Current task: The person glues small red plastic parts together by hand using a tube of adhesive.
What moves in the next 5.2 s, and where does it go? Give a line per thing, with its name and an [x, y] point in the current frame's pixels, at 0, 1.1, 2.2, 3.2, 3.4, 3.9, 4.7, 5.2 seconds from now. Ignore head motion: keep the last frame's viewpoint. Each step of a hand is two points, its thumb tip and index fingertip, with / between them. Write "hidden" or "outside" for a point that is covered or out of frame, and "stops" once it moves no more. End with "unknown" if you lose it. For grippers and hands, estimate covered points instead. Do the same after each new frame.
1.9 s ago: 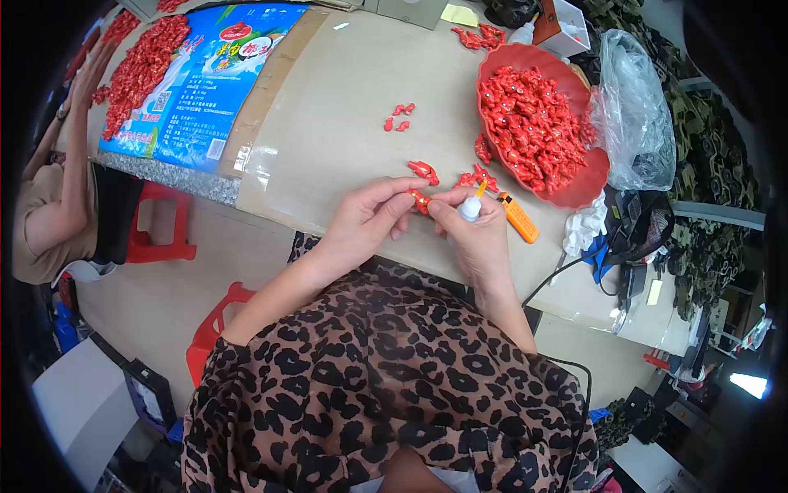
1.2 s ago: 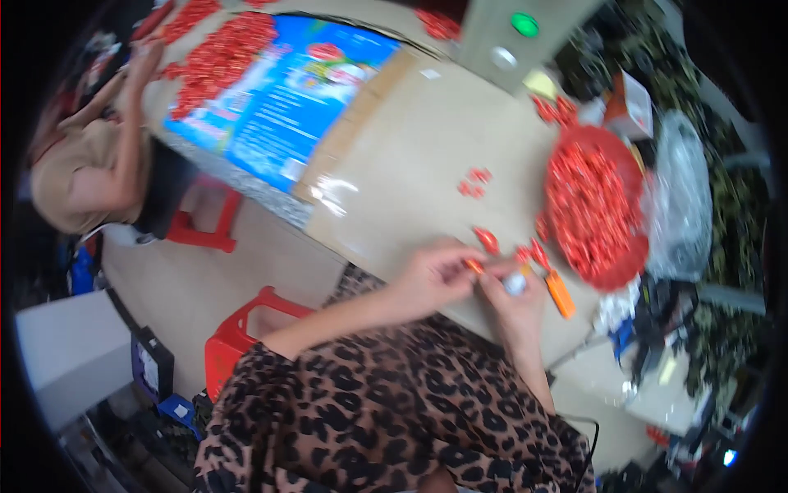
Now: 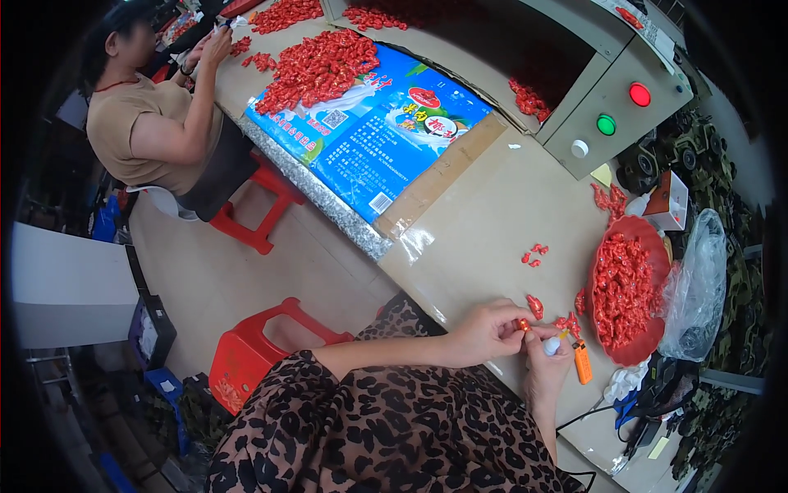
white glue bottle with yellow nozzle: [552, 345] [543, 343] [544, 340] [552, 338] [551, 334] [547, 335] [563, 359] [595, 368]
left hand: [521, 339]/[535, 322] [511, 334]/[528, 317] [512, 331]/[528, 313] [518, 329]/[529, 318] [518, 326]/[528, 314] [516, 330]/[527, 317] [551, 229]/[549, 223] [569, 338]/[581, 289]
right hand: [532, 334]/[533, 335] [523, 332]/[523, 331] [524, 331]/[524, 328] [530, 331]/[529, 328] [533, 328]/[531, 325] [529, 329]/[529, 324] [557, 362]/[568, 346] [593, 364]/[599, 356]

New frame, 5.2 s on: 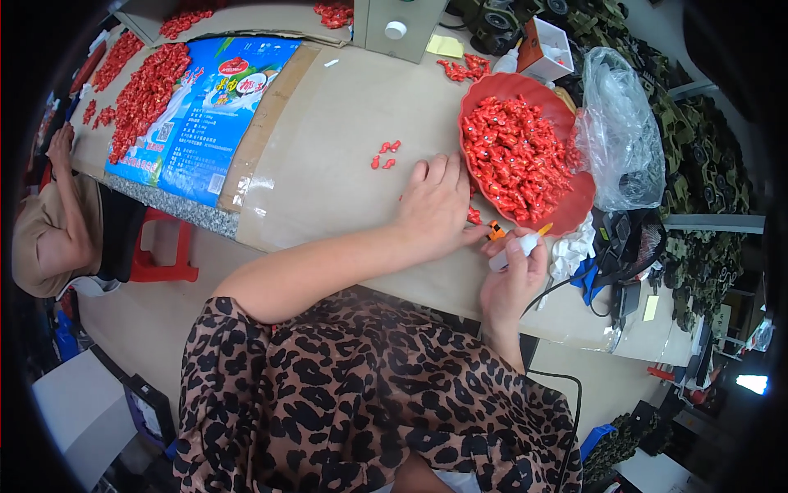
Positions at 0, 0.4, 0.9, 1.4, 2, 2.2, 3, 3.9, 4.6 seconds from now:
white glue bottle with yellow nozzle: [518, 249] [534, 242] [525, 246] [519, 249] [530, 251] [529, 251] [505, 239] [478, 210] [465, 214]
red plastic figure: [474, 216] [459, 212] [443, 193] hidden hidden hidden hidden hidden hidden
left hand: [477, 227]/[465, 170] [447, 221]/[449, 208] [445, 210]/[440, 203] [448, 262]/[442, 251] [548, 169]/[548, 146] [536, 151]/[533, 133] [348, 31]/[345, 34] [389, 224]/[394, 201] [402, 225]/[406, 210]
right hand: [513, 245]/[518, 234] [530, 236]/[535, 229] [520, 240]/[526, 233] [510, 245]/[522, 235] [524, 244]/[531, 237] [522, 244]/[528, 236] [517, 241]/[516, 219] [507, 210]/[488, 199] [485, 209]/[471, 201]

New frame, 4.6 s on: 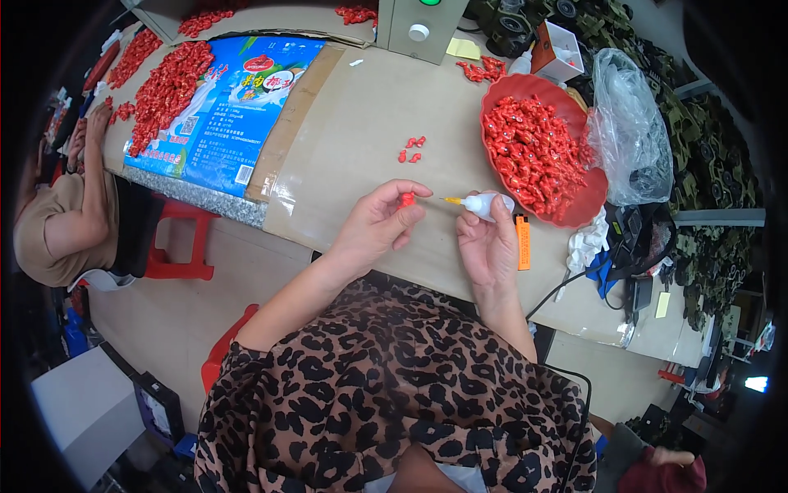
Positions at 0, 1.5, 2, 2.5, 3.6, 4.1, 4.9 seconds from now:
white glue bottle with yellow nozzle: [485, 206] [483, 228] [483, 227] [482, 227] [481, 227] [483, 227] [491, 211]
right hand: [504, 200]/[490, 193] [477, 231]/[490, 216] [478, 229]/[489, 216] [475, 231]/[488, 218] [473, 232]/[487, 217] [476, 230]/[488, 217] [507, 210]/[498, 203]

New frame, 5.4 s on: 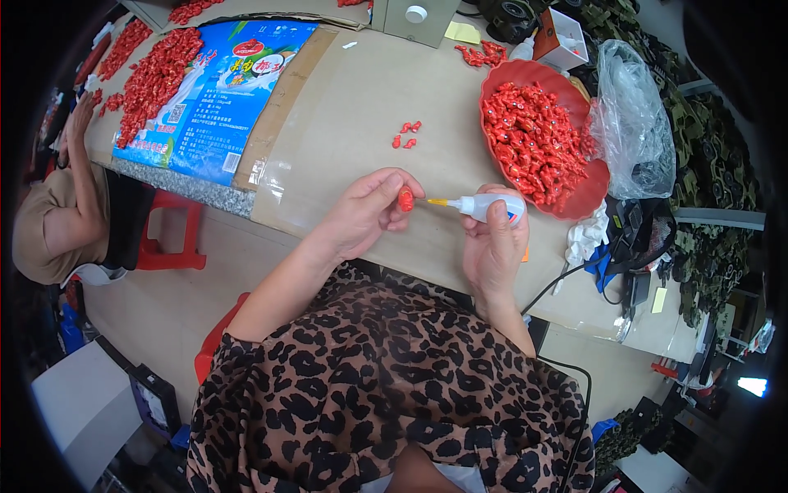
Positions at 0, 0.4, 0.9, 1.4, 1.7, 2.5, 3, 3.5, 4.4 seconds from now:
white glue bottle with yellow nozzle: [490, 207] [483, 210] [481, 212] [481, 211] [479, 212] [489, 211] [484, 212] [457, 193] [467, 204]
tiny red plastic piece: [410, 143] [410, 143] [410, 143] [410, 143] [410, 143] [410, 143] [410, 143] [410, 143] [429, 189]
left hand: [399, 174]/[417, 196] [400, 178]/[419, 199] [401, 179]/[418, 200] [400, 178]/[417, 200] [399, 178]/[419, 198] [404, 195]/[414, 181] [404, 195]/[413, 181] [376, 191]/[394, 185] [385, 189]/[413, 198]
right hand: [502, 204]/[496, 196] [485, 209]/[488, 199] [483, 211]/[486, 201] [483, 209]/[486, 200] [483, 210]/[485, 201] [488, 208]/[494, 203] [483, 208]/[490, 201] [450, 189]/[461, 171] [443, 191]/[436, 186]

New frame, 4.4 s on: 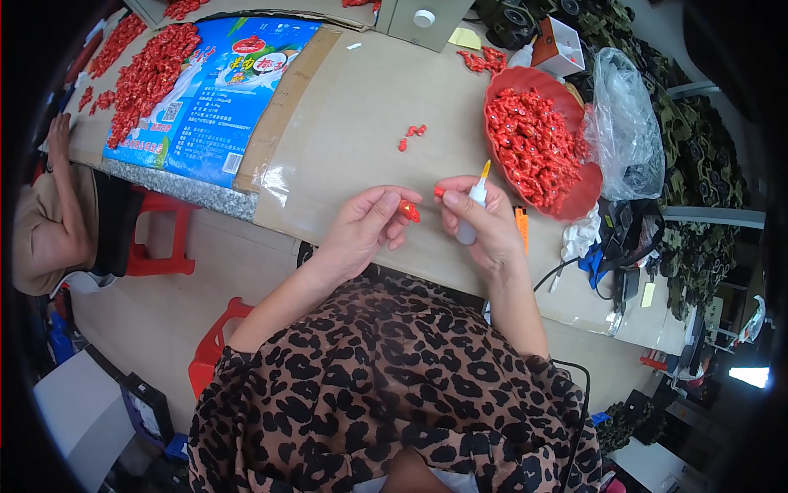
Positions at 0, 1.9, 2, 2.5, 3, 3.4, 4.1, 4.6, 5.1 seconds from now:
white glue bottle with yellow nozzle: [473, 207] [463, 222] [461, 221] [461, 223] [460, 227] [461, 227] [459, 217] stops
tiny red plastic piece: [438, 192] [428, 218] [425, 222] [424, 221] [424, 224] [424, 223] hidden hidden hidden
left hand: [393, 192]/[419, 201] [414, 212]/[428, 206] [414, 217]/[429, 207] [416, 230]/[430, 214] [413, 236]/[429, 218] [415, 235]/[431, 217] [419, 226]/[428, 209] [419, 223]/[426, 206] [415, 219]/[424, 203]
right hand: [450, 194]/[442, 189] [434, 217]/[432, 218] [432, 218]/[431, 218] [429, 227]/[432, 226] [428, 232]/[430, 231] [429, 232]/[429, 229] [433, 217]/[432, 219] [431, 214]/[431, 215] [428, 213]/[428, 214]

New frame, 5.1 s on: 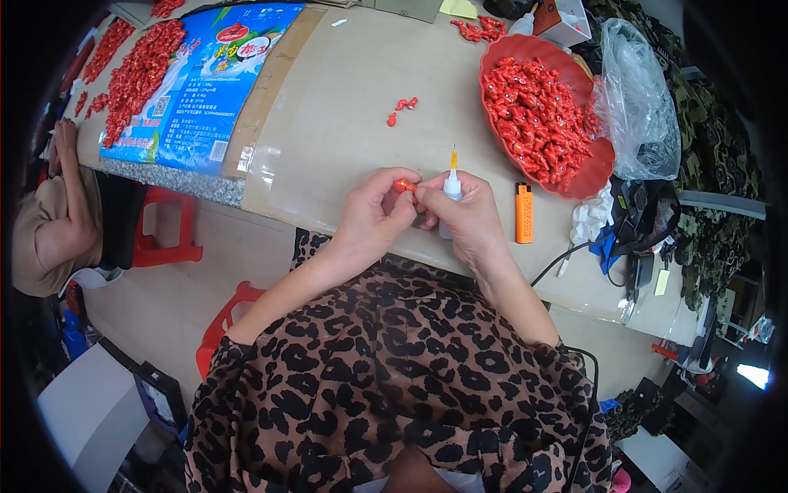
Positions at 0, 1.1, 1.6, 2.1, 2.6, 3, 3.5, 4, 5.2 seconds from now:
left hand: [409, 198]/[419, 180] [410, 195]/[422, 179] [408, 198]/[418, 181] [403, 184]/[416, 180] [405, 174]/[424, 182] [413, 187]/[429, 180] [414, 202]/[427, 188] stops

